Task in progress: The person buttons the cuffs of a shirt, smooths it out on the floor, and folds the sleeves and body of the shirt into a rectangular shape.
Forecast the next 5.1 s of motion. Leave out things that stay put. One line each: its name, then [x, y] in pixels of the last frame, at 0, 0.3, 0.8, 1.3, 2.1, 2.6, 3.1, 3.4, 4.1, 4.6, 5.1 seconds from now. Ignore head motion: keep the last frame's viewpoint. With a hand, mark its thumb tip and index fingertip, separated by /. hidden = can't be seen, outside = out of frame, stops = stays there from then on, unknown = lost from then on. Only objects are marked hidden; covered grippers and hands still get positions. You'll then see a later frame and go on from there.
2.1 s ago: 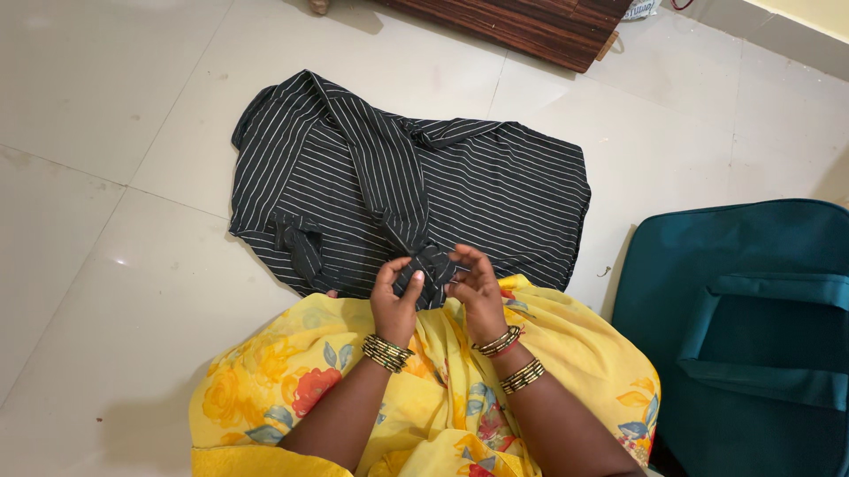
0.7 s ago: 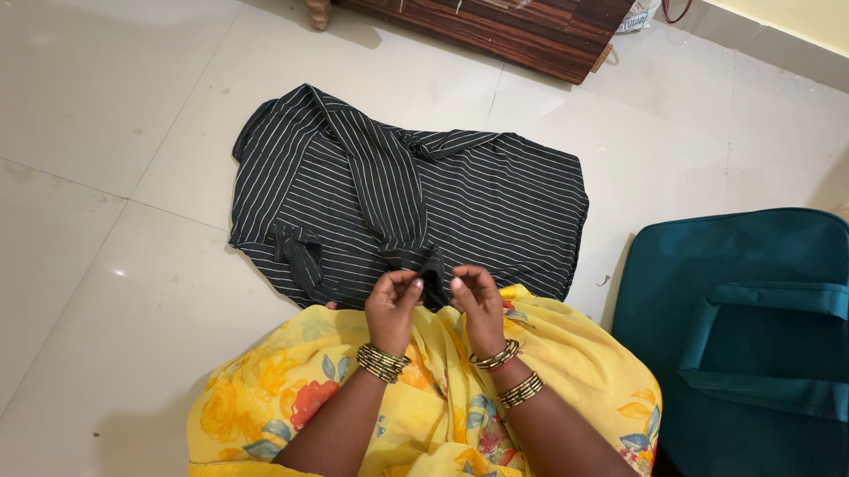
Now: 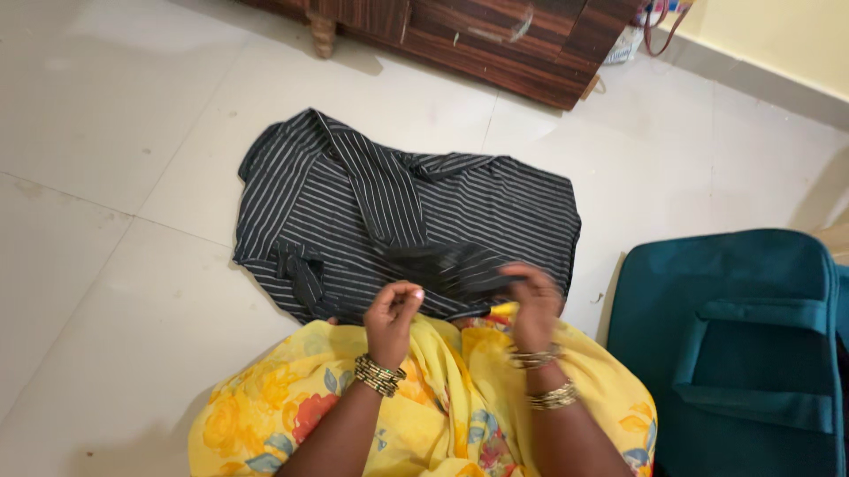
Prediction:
black pinstriped shirt: [409, 228] [394, 228] [387, 212] [394, 208] [425, 187] [417, 215] [441, 228] [464, 208] [510, 242] [482, 206] [456, 183]
left hand: [420, 295]/[419, 290] [382, 277]/[385, 276] [391, 272]/[396, 276] [395, 280]/[400, 285] [348, 270]/[338, 269] [350, 263]/[348, 254] [417, 275]/[413, 269] [426, 286]/[426, 279] [461, 312]/[434, 273] [407, 280]/[370, 219] [390, 256]/[361, 226]
right hand: [513, 280]/[508, 271] [657, 231]/[665, 219] [622, 105]/[634, 91] [465, 231]/[483, 204] [399, 198]/[422, 174] [399, 236]/[393, 225] [452, 294]/[454, 262] [454, 284]/[456, 268] [604, 258]/[634, 256] [658, 225]/[691, 216] [565, 261]/[573, 256]

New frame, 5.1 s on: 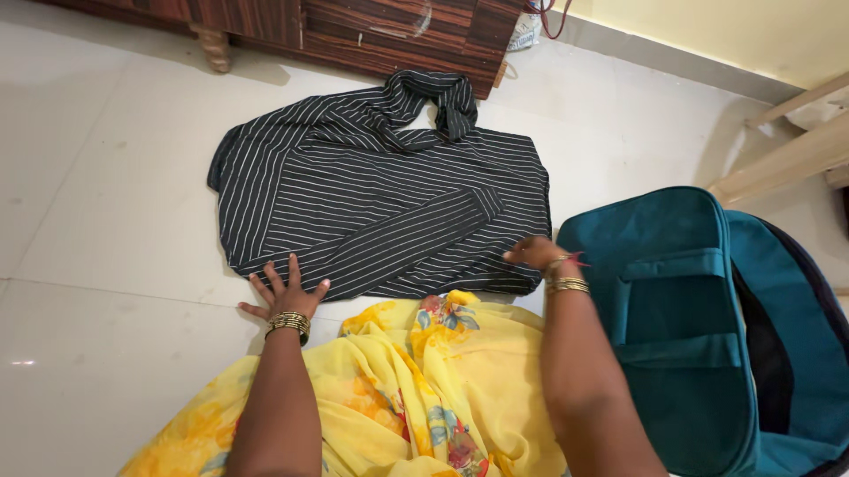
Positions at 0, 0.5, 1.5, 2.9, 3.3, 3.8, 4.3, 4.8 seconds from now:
left hand: [330, 284]/[293, 258] [325, 275]/[283, 250] [335, 274]/[313, 247] [338, 290]/[306, 246] [336, 293]/[304, 247] [333, 289]/[299, 243] stops
right hand: [506, 259]/[514, 252] [484, 260]/[505, 222] [517, 315]/[516, 313] [331, 238]/[325, 210] [494, 197]/[515, 172] [471, 252]/[486, 222] [514, 254]/[532, 228] [524, 264]/[544, 232]

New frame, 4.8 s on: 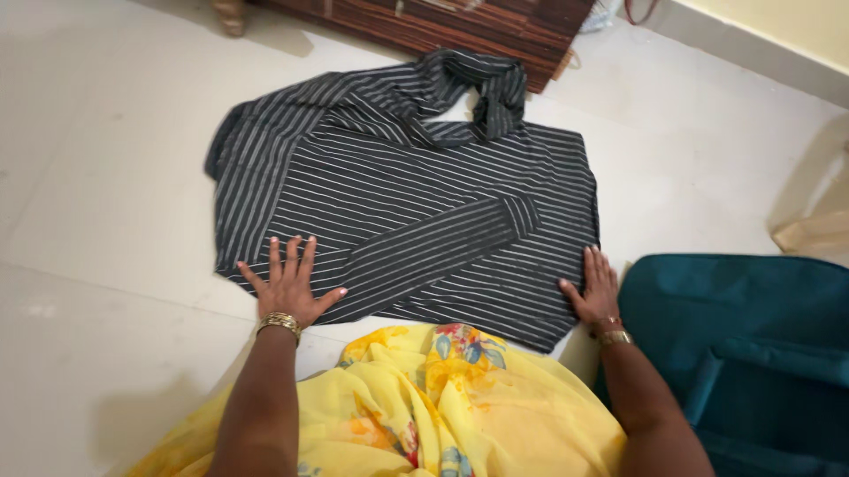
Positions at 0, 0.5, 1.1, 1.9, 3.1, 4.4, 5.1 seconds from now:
black pinstriped shirt: [405, 205] [411, 227] [422, 224] [411, 205] [410, 213] stops
left hand: [345, 293]/[310, 239] [301, 287]/[282, 255] [276, 310]/[275, 296] [280, 254]/[268, 249] [325, 255]/[310, 240] [361, 285]/[325, 239] [360, 286]/[323, 241]
right hand: [559, 283]/[587, 249] [535, 353]/[532, 340] [560, 343]/[560, 335] [568, 232]/[577, 226] [568, 257]/[579, 255] [525, 228]/[544, 227] [546, 241]/[554, 243]

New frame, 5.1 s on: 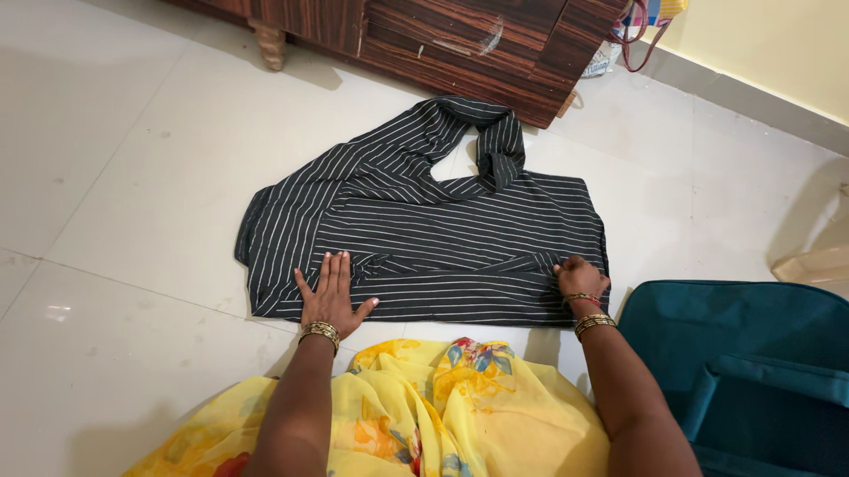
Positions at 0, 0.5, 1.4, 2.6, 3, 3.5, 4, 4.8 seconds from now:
black pinstriped shirt: [422, 236] [418, 236] [421, 235] [429, 216] [437, 231] [431, 250] [425, 242] [426, 245]
left hand: [375, 300]/[343, 254] [371, 299]/[369, 267] [374, 300]/[360, 261] [359, 297]/[353, 287] [351, 345]/[345, 340] [323, 319]/[296, 284] [304, 288]/[293, 285] [296, 288]/[287, 286]
right hand: [555, 267]/[563, 269] [557, 265]/[565, 267] [584, 251]/[596, 249] [555, 284]/[551, 278] [567, 353]/[565, 349] [468, 365]/[462, 333] [444, 331]/[436, 300] [392, 378]/[379, 350]

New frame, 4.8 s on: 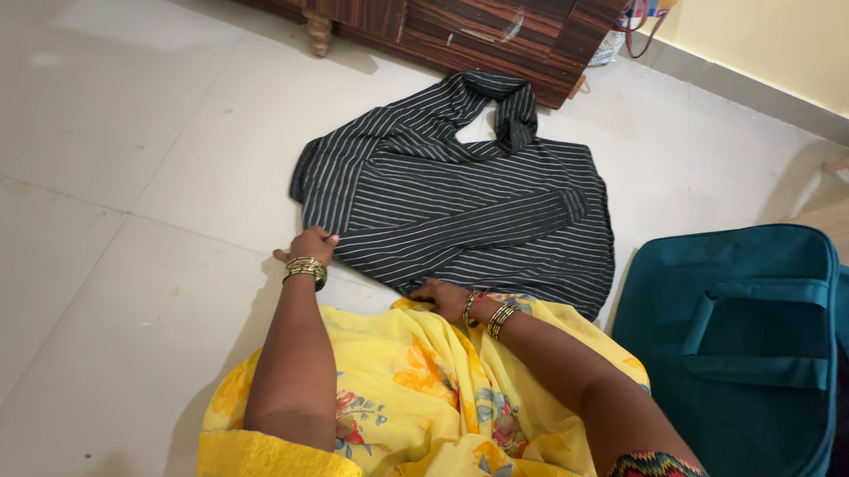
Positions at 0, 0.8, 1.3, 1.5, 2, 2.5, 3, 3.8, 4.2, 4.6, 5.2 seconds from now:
left hand: [337, 239]/[328, 239] [403, 279]/[378, 263] [400, 289]/[377, 267] [403, 290]/[376, 265] [411, 283]/[370, 228] [350, 261]/[345, 249] [345, 270]/[334, 239] [347, 263]/[345, 256] [342, 247]/[335, 244] [341, 236]/[334, 238] [336, 238]/[331, 244]
right hand: [422, 317]/[410, 294] [563, 206]/[561, 213] [567, 224]/[575, 228] [555, 213]/[590, 210] [478, 218]/[511, 196] [583, 305]/[578, 290] [580, 302]/[600, 294] [619, 300]/[622, 294] [621, 229]/[624, 222] [577, 223]/[583, 210] [594, 215]/[597, 219]

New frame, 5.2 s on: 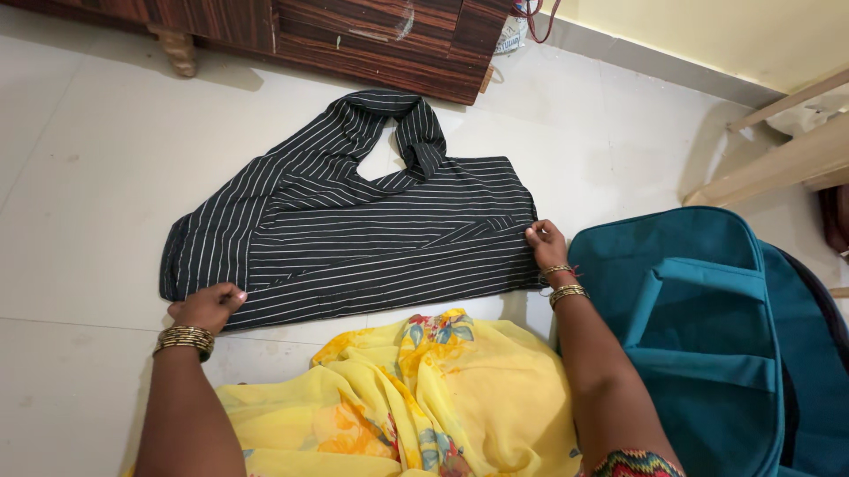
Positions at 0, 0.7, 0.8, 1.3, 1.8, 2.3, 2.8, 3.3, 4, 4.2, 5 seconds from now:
black pinstriped shirt: [358, 236] [358, 238] [359, 239] [356, 234] [359, 235] [364, 241] [360, 241] [304, 284] [361, 245] stops
left hand: [244, 297]/[240, 304] [253, 309]/[239, 316] [255, 307]/[237, 321] [354, 298]/[348, 265] [353, 304]/[345, 268] [355, 310]/[346, 274] [353, 309]/[346, 274] [366, 274]/[352, 272] [225, 207]/[275, 204] [236, 177]/[263, 183] [257, 189]/[268, 196]
right hand: [523, 223]/[527, 226] [516, 239]/[520, 240] [517, 241]/[521, 241] [423, 271]/[420, 245] [465, 255]/[474, 221] [471, 243]/[481, 223] [409, 135]/[424, 152] outside [572, 226]/[544, 240] [520, 241]/[516, 241] [528, 241]/[533, 219]

